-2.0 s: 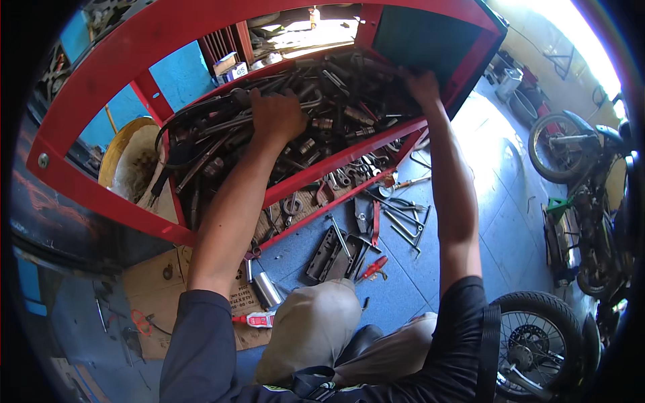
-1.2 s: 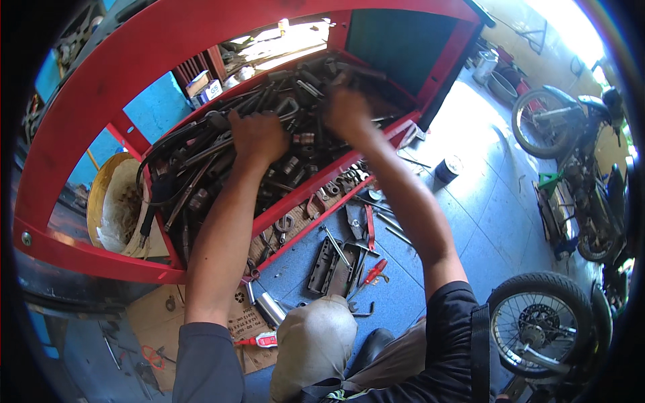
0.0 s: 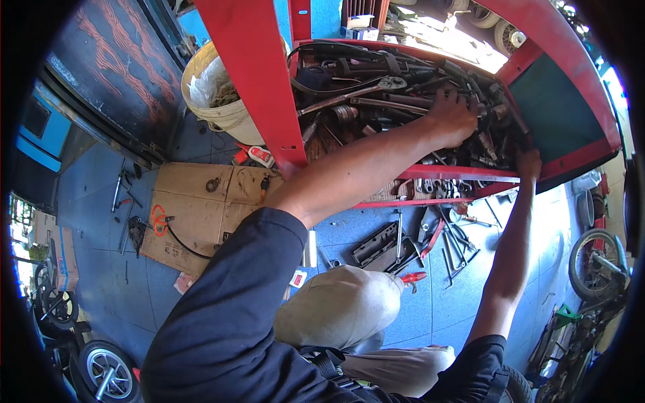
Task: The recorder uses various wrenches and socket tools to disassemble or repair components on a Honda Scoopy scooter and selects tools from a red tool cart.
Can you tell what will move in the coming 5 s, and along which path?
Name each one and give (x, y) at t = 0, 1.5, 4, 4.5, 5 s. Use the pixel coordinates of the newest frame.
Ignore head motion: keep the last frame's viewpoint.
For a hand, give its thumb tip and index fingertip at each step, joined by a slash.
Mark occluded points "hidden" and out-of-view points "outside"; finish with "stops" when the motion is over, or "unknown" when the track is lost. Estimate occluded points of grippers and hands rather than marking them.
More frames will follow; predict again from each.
curved metal band holder tool: (328, 52) (360, 25) hidden (342, 61) (342, 61)
small dark socket: hidden hidden (255, 211) (321, 268) (357, 225)
left hand: (466, 123)/(471, 101) (350, 8)/outside (270, 207)/(267, 202) (328, 276)/(327, 263) (368, 231)/(367, 220)

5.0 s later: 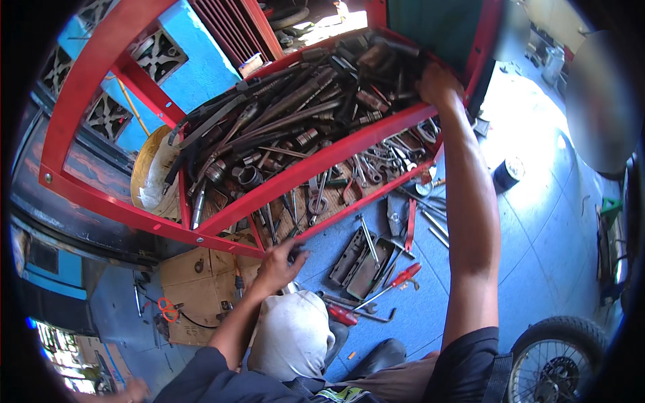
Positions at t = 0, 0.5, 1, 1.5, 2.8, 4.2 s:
left hand: (309, 255)/(304, 245) (347, 104)/(306, 77) (311, 114)/(299, 96) (279, 94)/(273, 74) (368, 82)/(355, 74) (374, 50)/(363, 34)
right hand: (419, 80)/(429, 73) (422, 87)/(433, 79) (414, 89)/(434, 87) (420, 93)/(439, 93) (414, 83)/(437, 91) (414, 80)/(433, 93)

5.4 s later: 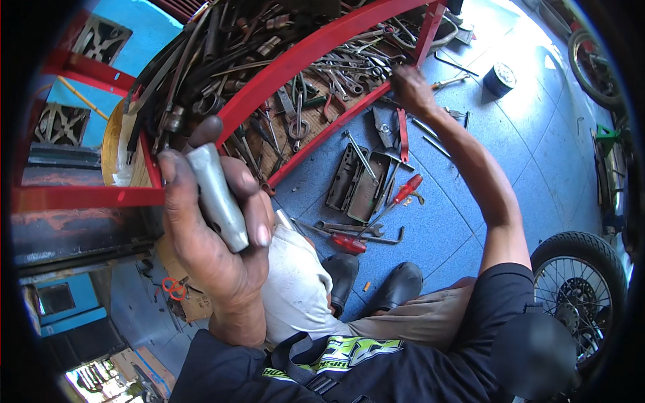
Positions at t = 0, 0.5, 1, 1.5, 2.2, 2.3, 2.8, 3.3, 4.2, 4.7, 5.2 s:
silver tubular spark plug socket: (217, 196) (136, 243) (187, 236) (279, 159) hidden hidden hidden hidden hidden hidden hidden
long combination wrench: hidden hidden hidden hidden (475, 142) (493, 175) hidden hidden hidden hidden hidden
left hand: (159, 166)/(222, 120) (106, 234)/(130, 188) (140, 219)/(204, 189) (258, 132)/(265, 105) unknown
right hand: (392, 84)/(391, 73) (344, 108)/(348, 102) (361, 55)/(359, 44) (357, 42)/(357, 39) (490, 163)/(495, 170) (506, 209)/(505, 221) unknown

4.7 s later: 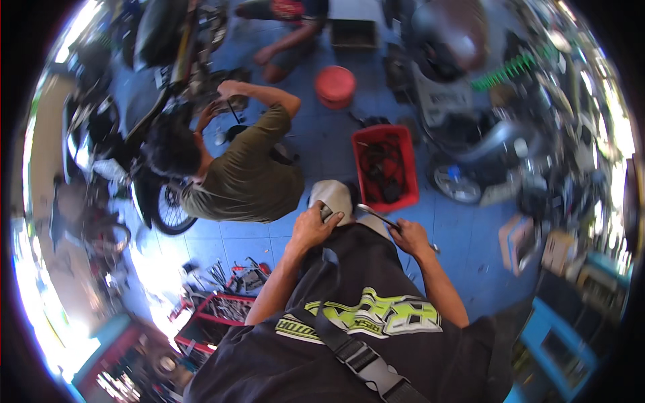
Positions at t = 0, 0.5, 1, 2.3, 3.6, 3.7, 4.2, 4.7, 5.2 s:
silver tubular spark plug socket: (326, 213) hidden hidden (377, 85) hidden hidden hidden (412, 57) (429, 73)
long combination wrench: (391, 225) hidden hidden (421, 138) (395, 123) (395, 123) (393, 109) stops
left hand: (336, 215)/(324, 208) (323, 136)/(315, 140) (323, 112)/(314, 119) (378, 90)/(372, 85) (346, 69)/(343, 65) (346, 69)/(344, 65) (356, 35)/(355, 32) (407, 56)/(415, 56) (418, 69)/(422, 66)
right hand: (391, 228)/(401, 230) (409, 171)/(419, 180) (416, 159)/(425, 164) (420, 153)/(420, 153) (397, 133)/(397, 137) (397, 134)/(397, 136) (391, 112)/(392, 113) (387, 77)/(386, 78) (429, 78)/(431, 77)

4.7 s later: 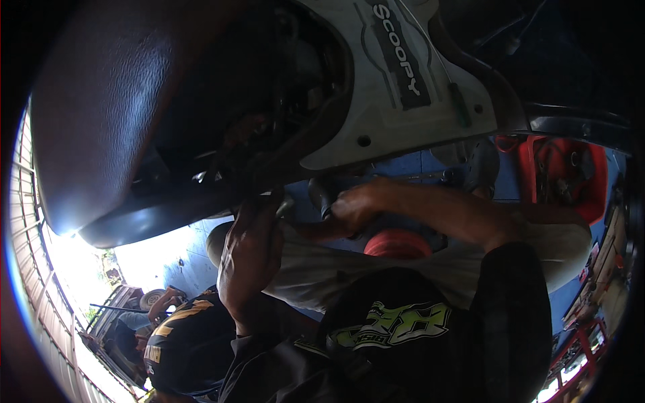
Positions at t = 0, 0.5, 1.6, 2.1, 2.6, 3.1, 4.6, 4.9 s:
silver tubular spark plug socket: (284, 207) (333, 141) hidden hidden hidden hidden hidden hidden
left hand: (284, 228)/(277, 197) (323, 178)/(307, 158) (280, 163)/(294, 143) (341, 179)/(345, 168) (347, 184)/(353, 178) (293, 158)/(306, 143) (308, 156)/(323, 142) (331, 167)/(341, 158)
right hand: (355, 224)/(354, 217) (360, 148)/(349, 130) (316, 95)/(311, 85) (310, 104)/(313, 93) (308, 110)/(313, 102) (328, 104)/(326, 98) (312, 103)/(316, 98) (305, 110)/(308, 107)

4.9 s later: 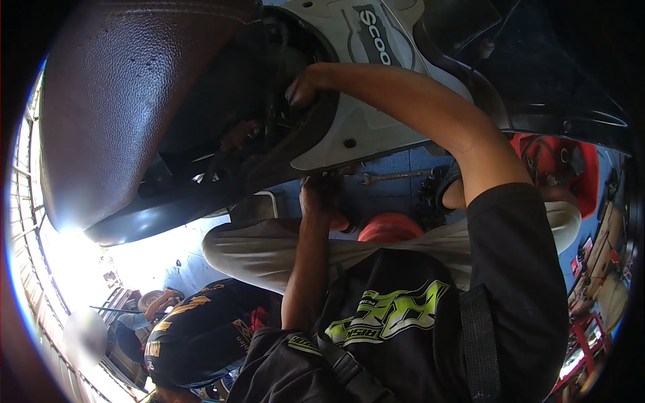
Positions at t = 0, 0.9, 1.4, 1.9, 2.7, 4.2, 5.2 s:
long combination wrench: (399, 176) hidden hidden hidden hidden (377, 192) (363, 39)
left hand: (321, 166)/(331, 157) (350, 162)/(356, 166) (341, 159)/(335, 159) (361, 158)/(350, 153) (373, 173)/(357, 164) (363, 193)/(347, 173) (360, 46)/(311, 72)
right hand: (296, 113)/(300, 109) (333, 99)/(323, 88) (338, 68)/(333, 59) (338, 58)/(334, 50) (338, 79)/(336, 74) (399, 185)/(401, 183) (397, 18)/(392, 10)

